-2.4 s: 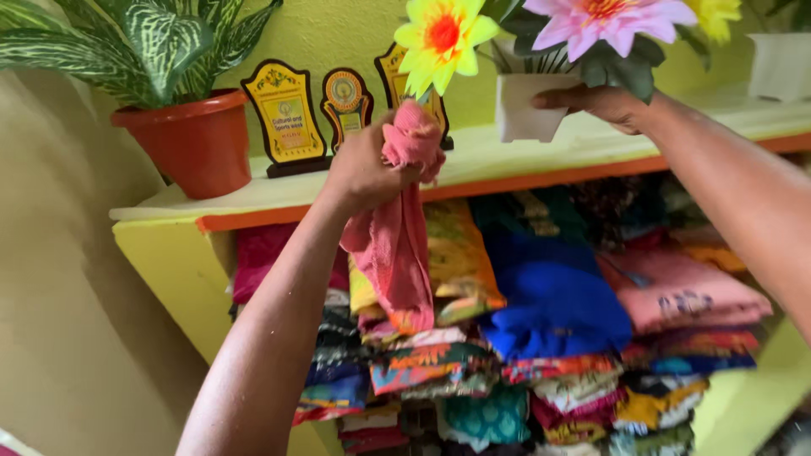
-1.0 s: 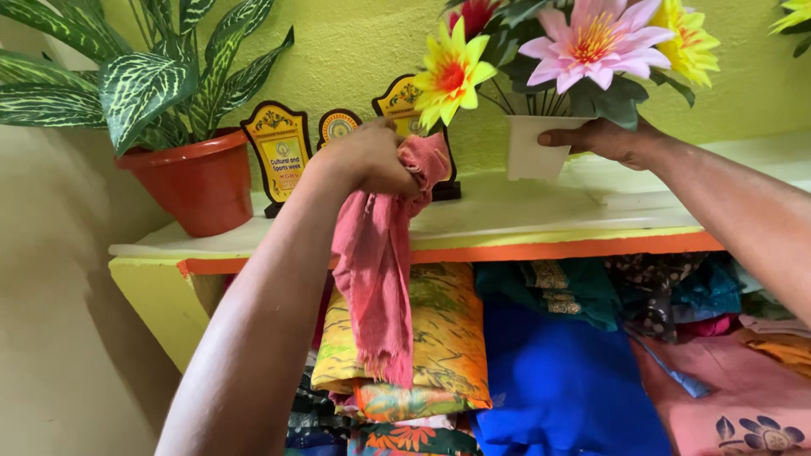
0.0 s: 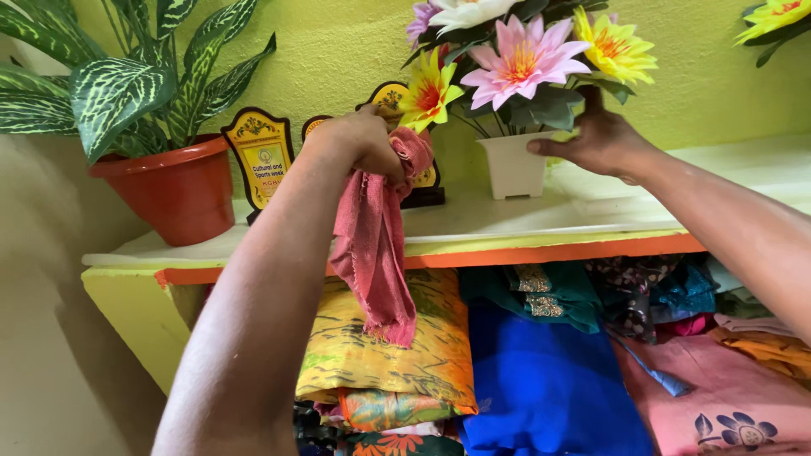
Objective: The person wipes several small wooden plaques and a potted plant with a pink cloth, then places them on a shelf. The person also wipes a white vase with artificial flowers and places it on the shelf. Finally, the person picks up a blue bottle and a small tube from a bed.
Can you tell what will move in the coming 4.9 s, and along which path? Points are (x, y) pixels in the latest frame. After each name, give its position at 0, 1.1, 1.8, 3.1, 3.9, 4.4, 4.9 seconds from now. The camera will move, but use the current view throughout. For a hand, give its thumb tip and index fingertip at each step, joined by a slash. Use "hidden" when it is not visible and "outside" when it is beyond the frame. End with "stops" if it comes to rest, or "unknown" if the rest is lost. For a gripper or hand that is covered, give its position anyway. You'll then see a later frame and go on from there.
white vase with artificial flowers: (520, 120) (500, 119) (500, 119) (500, 119) hidden hidden hidden
pink cloth: (376, 234) (324, 296) (326, 296) outside hidden hidden hidden
left hand: (400, 194)/(384, 148) (305, 282)/(289, 253) (306, 282)/(290, 245) unknown
right hand: (533, 155)/(577, 91) (419, 158)/(442, 138) (433, 161)/(431, 155) unknown

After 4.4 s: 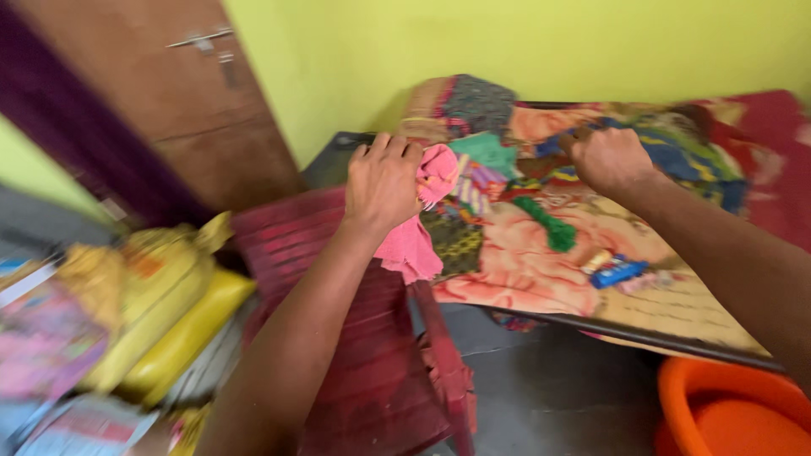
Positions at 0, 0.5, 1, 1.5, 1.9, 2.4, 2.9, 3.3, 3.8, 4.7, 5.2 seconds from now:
pink cloth: (416, 222) (461, 247) (438, 338) (445, 340) (445, 340) (445, 340) (445, 340) (445, 340) (445, 340) hidden hidden
blue bottle: (618, 272) (618, 272) (618, 272) (618, 272) (552, 218) (550, 212) (531, 204) (517, 200) (473, 199) outside hidden
cream tube with red cap: (596, 262) (596, 262) (596, 262) (596, 262) (535, 207) (536, 203) (519, 194) (507, 189) (458, 193) outside hidden
small pink bottle: (637, 282) (637, 282) (637, 282) (548, 277) (564, 248) (572, 237) (561, 236) (535, 268) (465, 309) outside hidden
small red bottle with blue cap: hidden (529, 334) (529, 334) (529, 334) (529, 334) (529, 334) (529, 334) (554, 347) (484, 329) outside hidden
left hand: (412, 183)/(416, 149) (459, 215)/(461, 178) (428, 305)/(435, 293) (501, 313)/(496, 292) (541, 326)/(520, 294) (529, 322)/(513, 296) (511, 314)/(495, 295) (498, 313)/(479, 293) (434, 325)/(413, 308) outside unknown
right hand: (578, 156)/(574, 144) (667, 236)/(663, 225) (566, 320)/(566, 316) (558, 330)/(577, 328) (552, 321)/(584, 309) (559, 316)/(580, 306) (560, 321)/(566, 295) (540, 349)/(530, 317) (479, 342)/(473, 316) outside unknown

